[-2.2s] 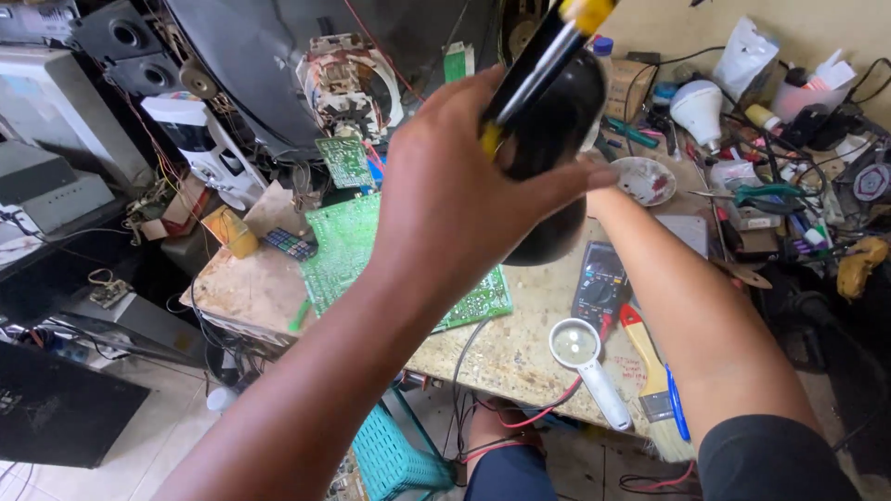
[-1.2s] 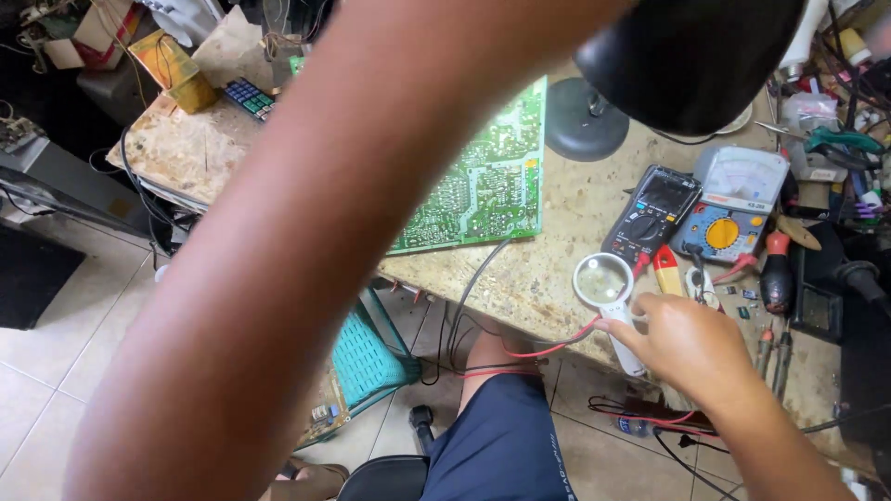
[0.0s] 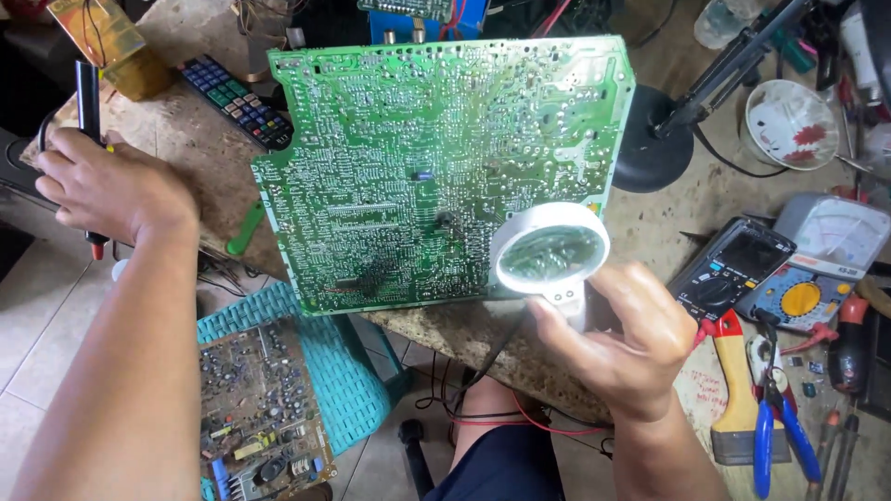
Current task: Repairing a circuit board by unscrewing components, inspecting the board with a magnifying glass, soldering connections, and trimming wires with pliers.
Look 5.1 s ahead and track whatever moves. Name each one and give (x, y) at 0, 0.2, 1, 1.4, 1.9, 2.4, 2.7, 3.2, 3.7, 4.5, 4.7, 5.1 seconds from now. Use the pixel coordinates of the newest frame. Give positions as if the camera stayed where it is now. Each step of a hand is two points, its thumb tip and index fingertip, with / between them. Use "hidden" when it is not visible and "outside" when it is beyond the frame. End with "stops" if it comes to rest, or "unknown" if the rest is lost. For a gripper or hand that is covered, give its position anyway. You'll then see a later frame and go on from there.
white magnifying glass: (560, 278) (570, 292) (566, 295) (568, 294) (572, 295) stops
left hand: (110, 144)/(56, 131) (107, 145)/(52, 129) (110, 145)/(62, 131) (114, 146)/(61, 131) (114, 146)/(65, 133) (112, 141)/(67, 133) (112, 140)/(59, 130) (113, 144)/(57, 130) (116, 143)/(61, 130) (118, 140)/(72, 131) (120, 137)/(75, 128) (116, 172)/(82, 127)
right hand: (534, 296)/(576, 272) (542, 312)/(591, 295) (539, 317)/(589, 307) (541, 315)/(589, 303) (545, 314)/(591, 303) (550, 317)/(596, 301) stops

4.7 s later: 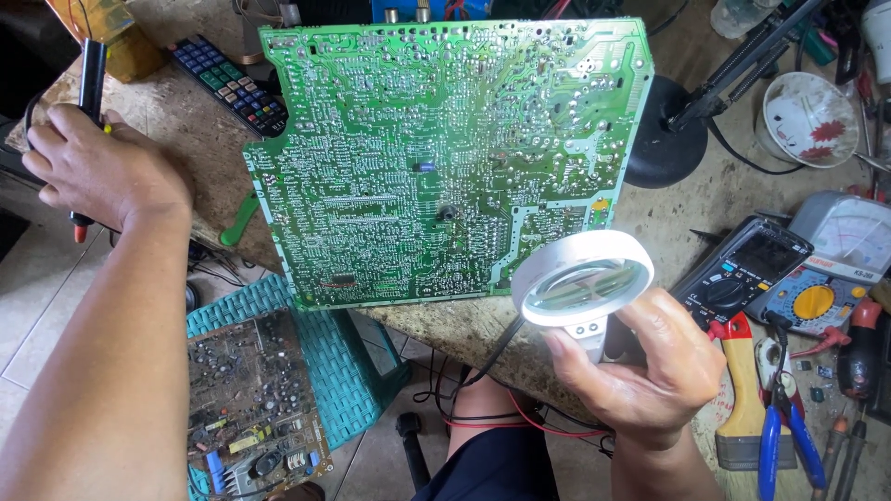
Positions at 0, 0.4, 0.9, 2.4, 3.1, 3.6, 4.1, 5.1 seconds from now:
black and yellow desoldering pump: (88, 127) (99, 130) (99, 129) (98, 127) (99, 126) (94, 127) (99, 245) (107, 454)
white magnifying glass: (583, 303) (583, 305) (584, 303) (585, 304) (586, 305) (590, 310) (605, 321) (337, 391)
left hand: (111, 122)/(63, 111) (107, 158)/(71, 110) (113, 159)/(78, 115) (110, 151)/(71, 110) (112, 158)/(77, 117) (111, 127)/(68, 109) (23, 317)/(30, 343) (152, 435)/(149, 417)
right hand: (555, 323)/(605, 304) (556, 325)/(604, 303) (557, 325)/(604, 302) (556, 325)/(605, 300) (556, 326)/(607, 298) (560, 328)/(610, 301) (601, 353)/(607, 314) (332, 400)/(339, 398)

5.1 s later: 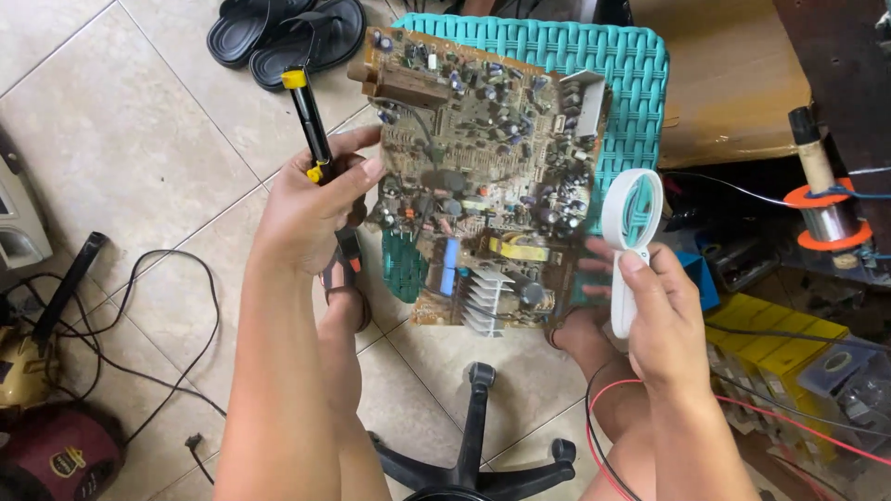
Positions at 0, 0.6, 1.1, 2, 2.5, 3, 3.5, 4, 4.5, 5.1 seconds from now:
black and yellow desoldering pump: (319, 156) (318, 144) (464, 178) (385, 101) (304, 92) (318, 96) (317, 93) stops
white magnifying glass: (631, 248) (631, 264) (682, 290) (645, 292) (598, 332) (592, 324) (603, 331) stops
broken brown and green circuit board: (480, 181) (449, 218) (543, 268) (508, 226) (474, 191) (476, 191) (482, 189) stops
left hand: (383, 164)/(374, 137) (385, 212)/(362, 63) (571, 294)/(491, 138) (422, 98)/(417, 98) (342, 75)/(340, 96) (352, 83)/(348, 82) (356, 78)/(343, 116) stops
right hand: (630, 255)/(612, 255) (632, 280)/(604, 252) (690, 321)/(635, 334) (615, 316)/(632, 301) (579, 353)/(608, 315) (569, 356)/(603, 306) (579, 362)/(601, 335) stops

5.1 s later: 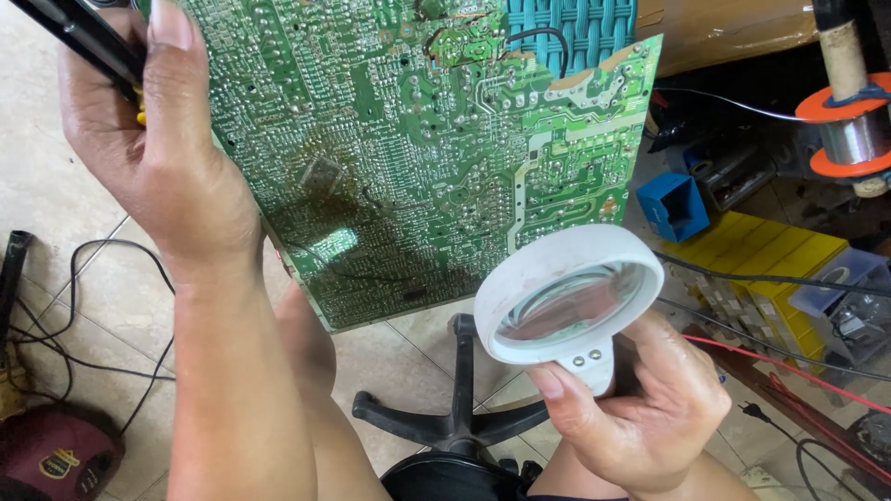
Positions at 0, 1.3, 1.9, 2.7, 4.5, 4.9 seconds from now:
black and yellow desoldering pump: (104, 46) (313, 57) outside (426, 102) (429, 61) (429, 61)
white magnifying glass: (575, 323) (694, 235) (533, 290) (514, 354) (522, 337) (522, 337)
thin silver solder wire: (729, 102) (729, 102) (729, 102) (729, 102) (759, 3) (733, 43)
left hand: (167, 13)/(170, 84) (412, 66)/(306, 53) (369, 35)/outside (461, 158)/(419, 37) (480, 238)/(509, 200) (453, 114)/(451, 60)
right hand: (544, 370)/(574, 324) (645, 273)/(658, 256) (520, 321)/(552, 280) (489, 388)/(508, 338) unknown

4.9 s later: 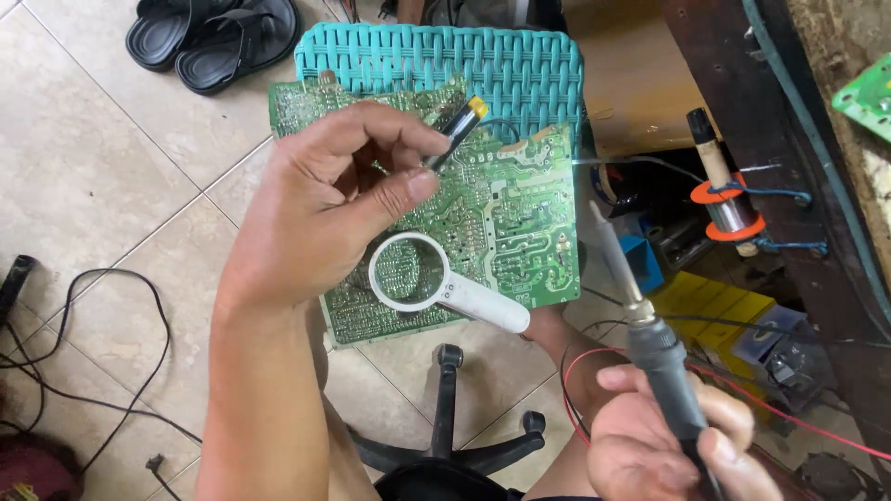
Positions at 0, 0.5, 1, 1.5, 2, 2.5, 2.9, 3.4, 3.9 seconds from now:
gray and black soldering iron: (657, 351) (672, 336) (637, 361) (592, 362) (585, 358) (642, 308) (666, 306) (639, 347) (617, 284)
thin silver solder wire: (585, 161) (576, 302) (592, 267) (602, 264) (602, 277) (582, 211) (587, 143) (582, 149) (588, 159)
left hand: (437, 186)/(437, 158) (453, 352)/(450, 319) (496, 358)/(512, 334) (479, 370)/(483, 347) (487, 363)/(486, 350) (505, 310)/(513, 292) (467, 222)/(472, 207) (450, 179)/(444, 181) (441, 187)/(445, 194)
right hand: (703, 442)/(696, 406) (549, 385)/(599, 414) (549, 433)/(549, 362) (527, 428)/(517, 361) (528, 425)/(519, 362) (543, 360)/(562, 312) (552, 370)/(588, 342) (708, 434)/(714, 377) (650, 307)/(641, 288)

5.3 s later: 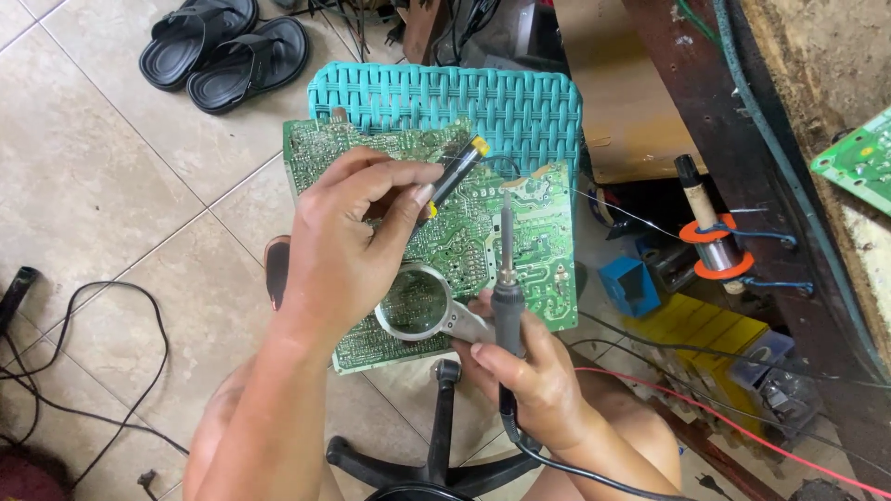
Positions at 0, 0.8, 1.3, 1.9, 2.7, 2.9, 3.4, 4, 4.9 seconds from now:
white magnifying glass: (445, 316) (506, 284) (508, 285) (511, 286) (506, 289) (507, 289) (506, 289) (509, 289) (457, 322)
gray and black soldering iron: (508, 309) (623, 306) (630, 307) (643, 311) (639, 313) (642, 311) (644, 310) (648, 309) (595, 295)
thin silver solder wire: (585, 195) (578, 180) (581, 170) (579, 171) (578, 171) (578, 172) (574, 175) (575, 174) (583, 179)
left hand: (422, 192)/(437, 169) (442, 197)/(447, 173) (448, 210)/(464, 203) (449, 210)/(463, 209) (447, 214)/(462, 208) (448, 212)/(462, 208) (445, 211)/(461, 211) (445, 212)/(462, 212) (447, 210)/(462, 219)
right hand: (466, 355)/(477, 347) (515, 321)/(563, 342) (516, 327)/(567, 349) (519, 329)/(572, 352) (515, 335)/(568, 355) (516, 333)/(573, 354) (517, 332)/(577, 356) (516, 334)/(581, 355) (589, 348)/(620, 312)

